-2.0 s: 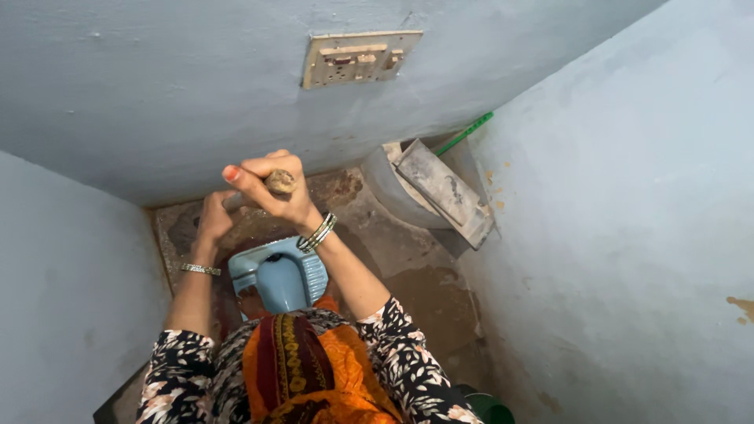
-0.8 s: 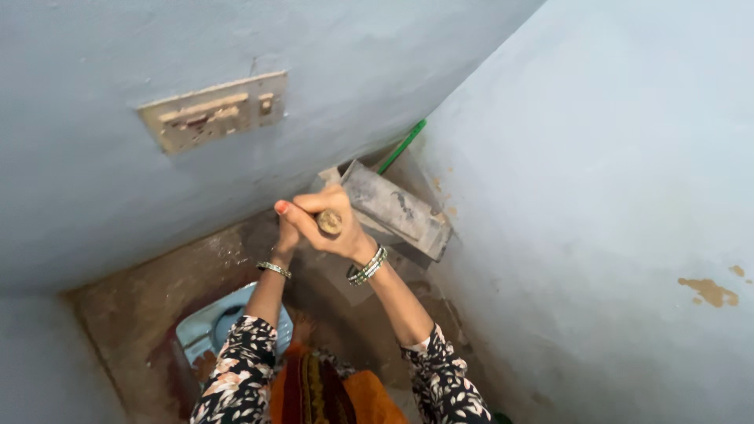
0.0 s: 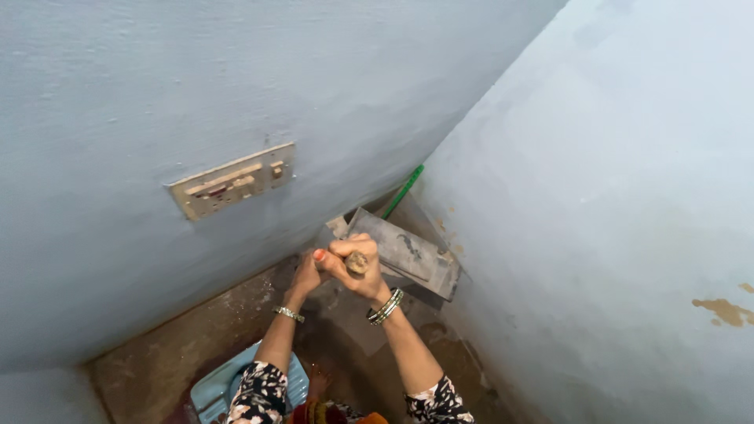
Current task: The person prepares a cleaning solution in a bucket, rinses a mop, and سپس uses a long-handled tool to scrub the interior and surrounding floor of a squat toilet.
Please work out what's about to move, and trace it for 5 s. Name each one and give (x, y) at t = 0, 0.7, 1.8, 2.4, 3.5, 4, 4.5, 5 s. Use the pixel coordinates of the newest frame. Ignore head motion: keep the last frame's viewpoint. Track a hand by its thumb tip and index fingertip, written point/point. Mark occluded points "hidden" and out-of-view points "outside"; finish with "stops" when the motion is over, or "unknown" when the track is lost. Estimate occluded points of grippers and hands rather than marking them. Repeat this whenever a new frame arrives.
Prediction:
long wooden-handled mop: (330, 265) (221, 309) (146, 351) (295, 273) (302, 280) (207, 322) (120, 362) (85, 388)
left hand: (334, 270)/(328, 255) (239, 309)/(236, 301) (172, 342)/(185, 332) (296, 265)/(304, 266) (312, 285)/(306, 284) (223, 332)/(215, 320) (156, 353)/(154, 349) (130, 368)/(116, 361)
right hand: (319, 254)/(352, 267) (187, 302)/(235, 313) (90, 350)/(120, 365) (268, 261)/(297, 278) (300, 254)/(331, 274) (203, 297)/(238, 317) (65, 362)/(116, 375) outside/(61, 413)

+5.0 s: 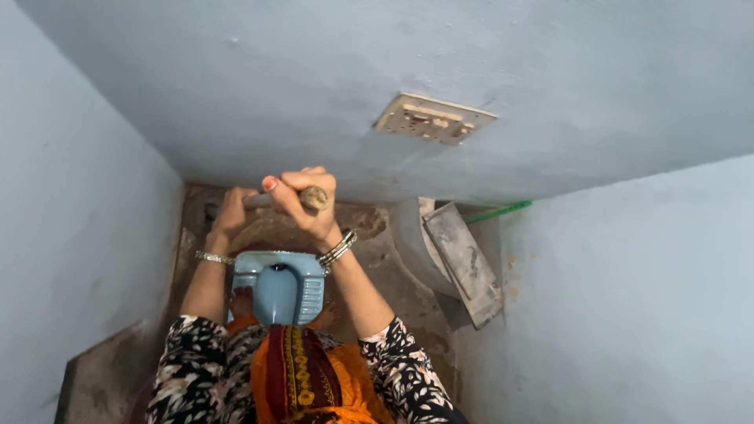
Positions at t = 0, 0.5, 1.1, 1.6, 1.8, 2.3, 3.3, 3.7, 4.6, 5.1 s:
long wooden-handled mop: (258, 201) (248, 239) (240, 278) (225, 221) (232, 201) (331, 203) (478, 237) (470, 227) (511, 241) (522, 268)
left hand: (260, 209)/(253, 198) (253, 244)/(246, 242) (243, 275)/(236, 269) (237, 209)/(234, 217) (245, 188)/(240, 200) (320, 207)/(316, 210) (454, 237)/(446, 234) (451, 227)/(447, 227) (497, 226)/(493, 221) (506, 263)/(499, 243)
right hand: (269, 178)/(291, 206) (254, 205)/(281, 231) (234, 244)/(271, 262) (223, 218)/(262, 237) (231, 197)/(269, 218) (361, 178)/(374, 209) (536, 223)/(538, 249) (531, 204)/(536, 232) (555, 219)/(550, 240) (560, 259)/(561, 276)

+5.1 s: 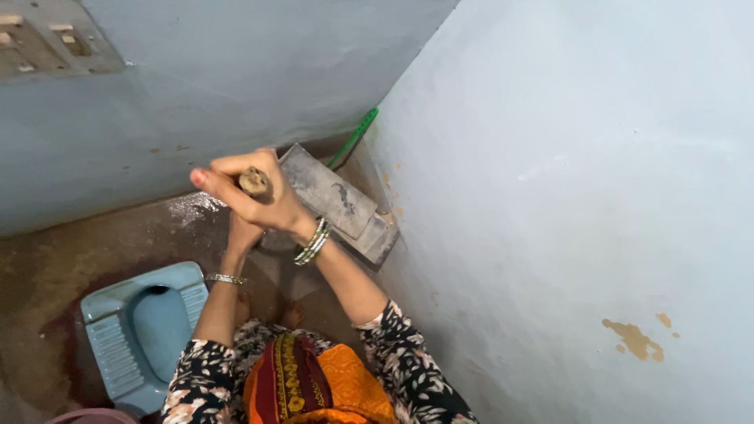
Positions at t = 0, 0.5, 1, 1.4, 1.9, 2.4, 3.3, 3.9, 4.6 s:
long wooden-handled mop: (251, 200) (248, 172) (268, 172) (293, 172) (241, 160) (257, 141) (304, 190) (308, 213) (172, 200)
left hand: (277, 197)/(263, 175) (256, 159)/(257, 167) (280, 162)/(277, 169) (312, 182)/(307, 164) (268, 158)/(268, 142) (269, 128)/(266, 120) (314, 182)/(307, 170) (319, 238)/(317, 214) (197, 213)/(190, 203)
right hand: (198, 176)/(240, 197) (201, 147)/(251, 169) (234, 127)/(267, 153) (267, 126)/(295, 155) (198, 111)/(235, 140) (220, 95)/(245, 128) (280, 160)/(310, 184) (290, 171)/(314, 201) (137, 155)/(166, 190)

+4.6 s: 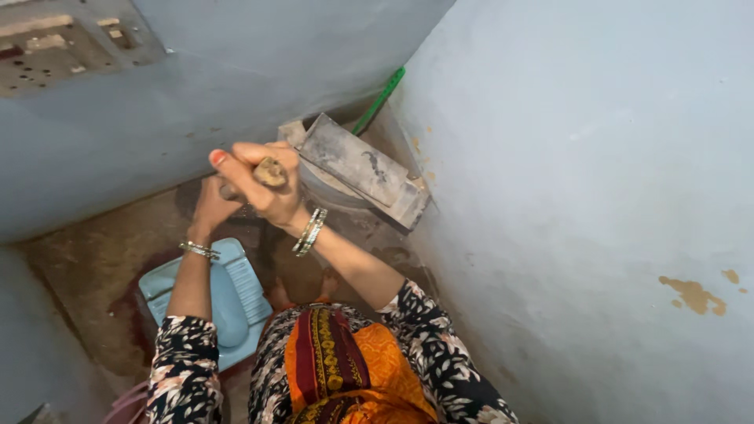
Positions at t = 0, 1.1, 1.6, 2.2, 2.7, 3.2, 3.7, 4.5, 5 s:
long wooden-handled mop: (233, 187) (365, 212) (445, 219) (479, 244) (451, 232) (377, 211) (404, 225) (505, 253) (526, 275)
left hand: (248, 194)/(239, 185) (363, 207)/(359, 203) (427, 216)/(425, 214) (472, 229)/(469, 227) (432, 234)/(433, 219) (353, 219)/(350, 206) (373, 231)/(368, 216) (476, 253)/(469, 251) (504, 275)/(495, 268)
right hand: (218, 153)/(247, 185) (391, 189)/(417, 207) (501, 203)/(519, 225) (519, 226)/(534, 251) (503, 218)/(512, 246) (445, 201)/(452, 231) (480, 210)/(493, 240) (586, 257)/(598, 285) (602, 279)/(611, 307)

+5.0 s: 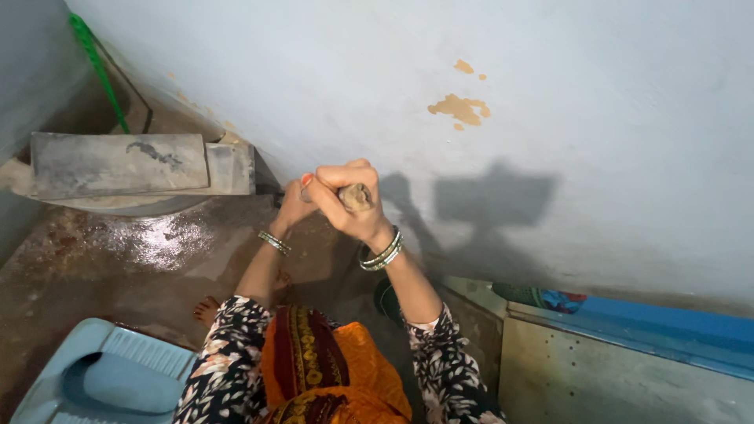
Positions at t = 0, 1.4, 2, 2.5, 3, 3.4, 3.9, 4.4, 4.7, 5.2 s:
long wooden-handled mop: (309, 194) (81, 285) (177, 255) (287, 203) (357, 181) (402, 197) (428, 220) (391, 206) (378, 203) (346, 207)
left hand: (328, 194)/(319, 192) (111, 284)/(103, 265) (202, 258)/(194, 254) (292, 204)/(287, 198) (342, 179)/(332, 184) (378, 202)/(375, 190) (408, 232)/(408, 224) (376, 219)/(373, 214) (358, 213)/(355, 195) (324, 210)/(324, 196)
right hand: (309, 175)/(340, 200) (23, 284)/(78, 305) (123, 238)/(174, 255) (293, 177)/(331, 201) (403, 166)/(419, 195) (456, 175)/(471, 205) (483, 194)/(492, 224) (435, 183)/(455, 214) (431, 184)/(450, 216) (401, 199)/(418, 227)

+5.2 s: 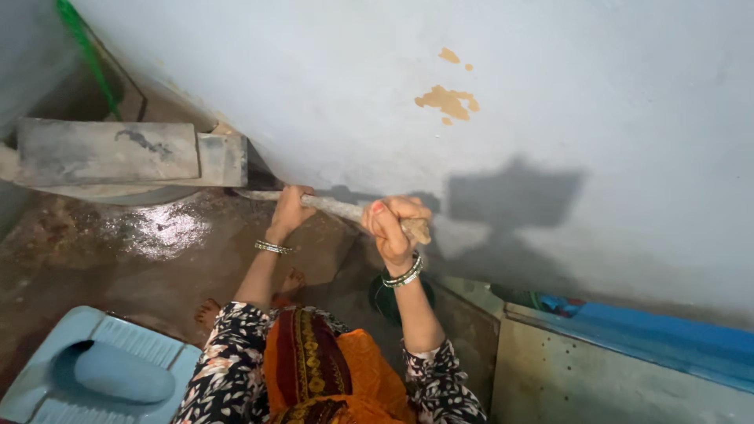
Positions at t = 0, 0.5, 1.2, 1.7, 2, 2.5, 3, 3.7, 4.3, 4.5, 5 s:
long wooden-handled mop: (330, 206) (277, 217) (150, 249) (14, 329) outside outside outside outside outside outside outside
left hand: (313, 208)/(313, 193) (270, 217)/(268, 206) (169, 225)/(162, 229) (48, 285)/(54, 294) (12, 293)/outside outside outside/(18, 333) outside outside outside (28, 316)/(37, 322)
right hand: (378, 201)/(396, 230) (310, 218)/(341, 238) (120, 263)/(180, 262) outside/(14, 348) outside outside outside outside outside outside outside

